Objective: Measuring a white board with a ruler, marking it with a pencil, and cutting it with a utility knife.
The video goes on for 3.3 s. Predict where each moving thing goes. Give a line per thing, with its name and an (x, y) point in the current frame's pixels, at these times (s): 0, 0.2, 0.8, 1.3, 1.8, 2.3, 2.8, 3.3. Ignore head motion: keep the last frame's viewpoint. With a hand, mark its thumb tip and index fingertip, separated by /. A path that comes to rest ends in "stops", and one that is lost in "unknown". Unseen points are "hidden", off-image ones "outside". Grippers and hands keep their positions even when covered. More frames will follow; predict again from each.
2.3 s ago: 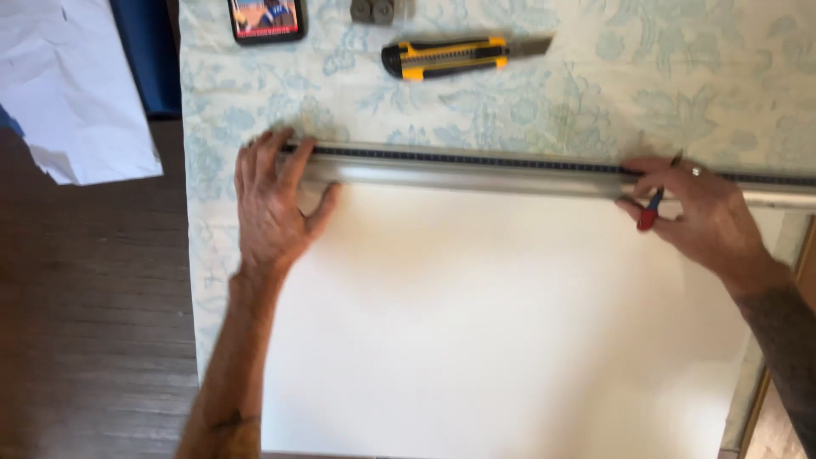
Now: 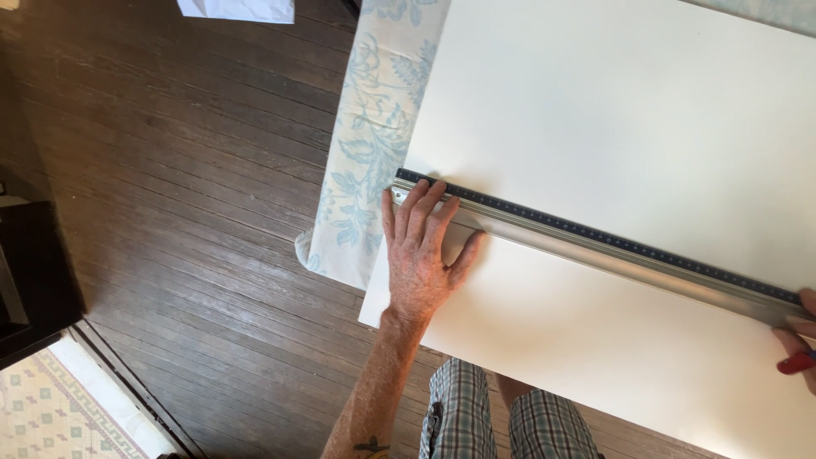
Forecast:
long aluminum ruler with black scale: (612, 258) (619, 259) (734, 286) (696, 273) (689, 271) (689, 270) (689, 271) (747, 289)
pencil with red and blue topper: hidden (810, 353) outside (774, 277) (767, 280) (765, 276) (765, 279) outside
left hand: (484, 233)/(458, 201) (483, 231)/(459, 202) (490, 233)/(464, 206) (493, 230)/(467, 203) (493, 229)/(467, 203) (493, 230)/(466, 202) (493, 230)/(467, 202) (451, 372)/(459, 374)

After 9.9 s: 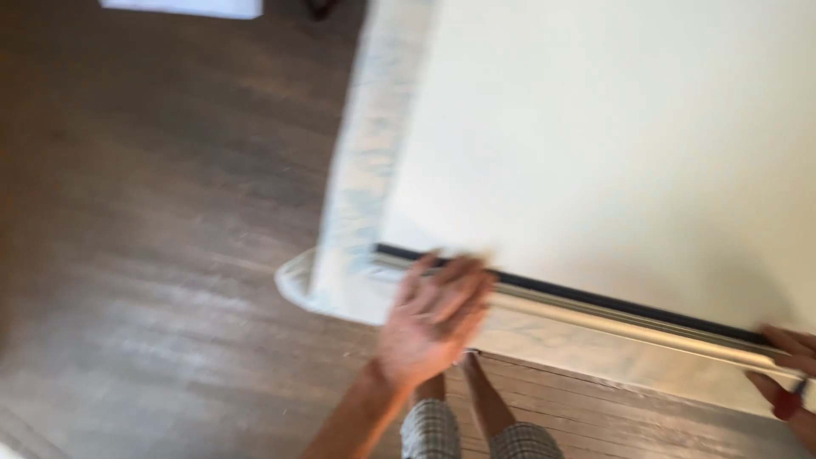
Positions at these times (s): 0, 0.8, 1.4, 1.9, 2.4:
long aluminum ruler with black scale: (606, 319) (657, 320) stops
pencil with red and blue topper: (798, 390) (742, 330) stops
right hand: (751, 373)/(767, 360) (706, 321)/(711, 315) (696, 321)/(705, 313) stops

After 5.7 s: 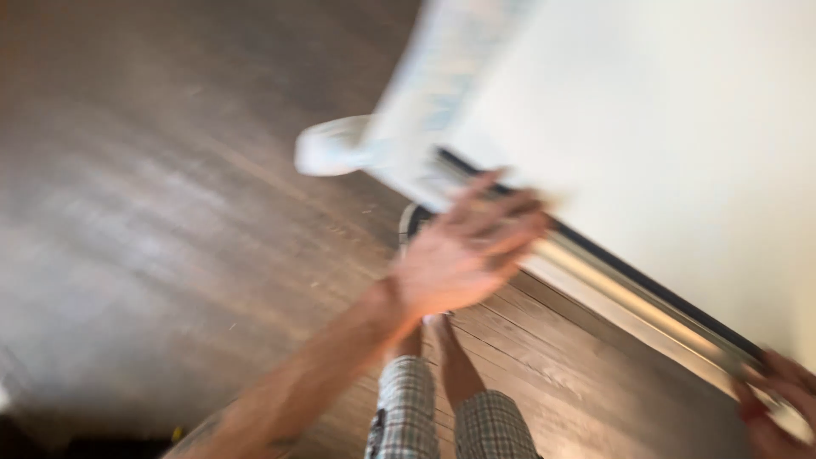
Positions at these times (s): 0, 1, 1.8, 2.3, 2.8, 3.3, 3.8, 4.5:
long aluminum ruler with black scale: (625, 291) (692, 325) (692, 325) (692, 324) (691, 323) (690, 322) (723, 335) outside
pencil with red and blue topper: (757, 402) (770, 362) (772, 358) (772, 356) (773, 354) (773, 355) outside outside
left hand: (517, 238)/(543, 236) (543, 246)/(564, 228) (544, 247)/(562, 229) (544, 246)/(562, 228) (542, 246)/(560, 227) (541, 245)/(561, 226) (550, 254)/(570, 228) (490, 210)/(448, 146)
right hand: (728, 381)/(745, 378) (743, 340)/(749, 339) (735, 336)/(748, 335) (739, 334)/(748, 334) (737, 333)/(746, 332) (736, 332)/(745, 331) (814, 352)/(786, 331) outside

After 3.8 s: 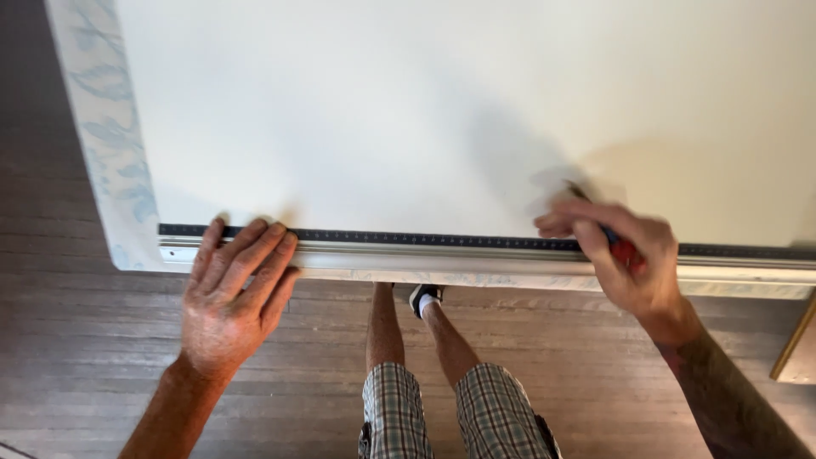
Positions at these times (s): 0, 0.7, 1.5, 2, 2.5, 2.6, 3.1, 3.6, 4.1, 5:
long aluminum ruler with black scale: (504, 255) (657, 277) outside outside outside outside outside outside outside outside
large white board: (485, 96) (485, 96) (544, 16) (538, 78) (675, 161) (736, 153) outside outside outside outside
pencil with red and blue topper: (607, 232) (779, 291) outside outside outside outside outside outside outside outside
left hand: (301, 266)/(294, 240) (174, 276)/(85, 254) (197, 113)/(162, 125) (135, 114)/(188, 171) (370, 175)/(384, 222) (415, 170)/(422, 218) (654, 181)/(629, 217) (713, 192)/(651, 197) (756, 194)/(691, 192) (749, 185)/(683, 183)
right hand: (575, 234)/(554, 223) (699, 319)/(739, 312) outside outside outside outside outside outside outside outside

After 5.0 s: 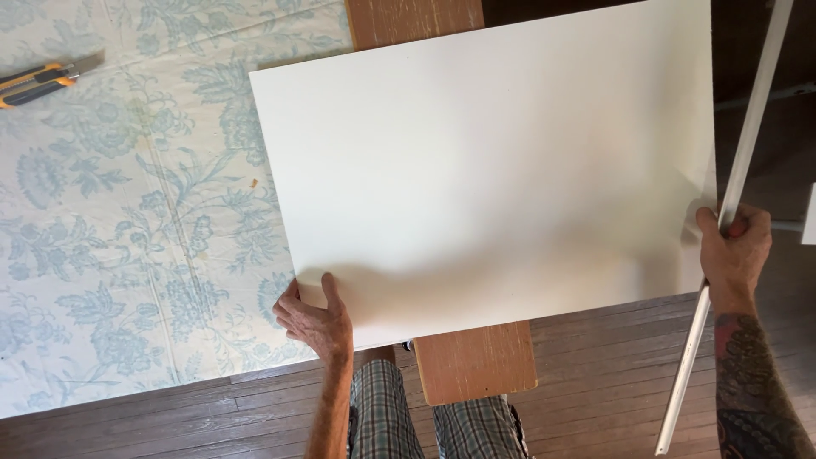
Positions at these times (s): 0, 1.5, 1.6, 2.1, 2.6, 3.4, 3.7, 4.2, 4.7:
long aluminum ruler with black scale: (737, 185) (484, 173) (482, 170) (482, 160) (480, 153) (480, 163) (479, 154) (462, 163) (462, 163)
pencil with red and blue topper: (738, 227) (584, 336) (560, 364) (545, 364) (535, 363) (541, 376) (545, 373) (342, 256) (247, 214)
left hand: (329, 279)/(298, 285) (503, 252)/(495, 264) (504, 248)/(497, 259) (506, 253)/(480, 234) (504, 260)/(478, 221) (499, 255)/(475, 218) (499, 259)/(473, 219) (284, 281)/(243, 265) outside
right hand: (703, 214)/(725, 217) (547, 356)/(559, 340) (516, 388)/(535, 363) (505, 400)/(524, 353) (497, 394)/(520, 354) (513, 402)/(525, 361) (518, 404)/(529, 362) (343, 288)/(331, 274) (260, 236)/(247, 220)

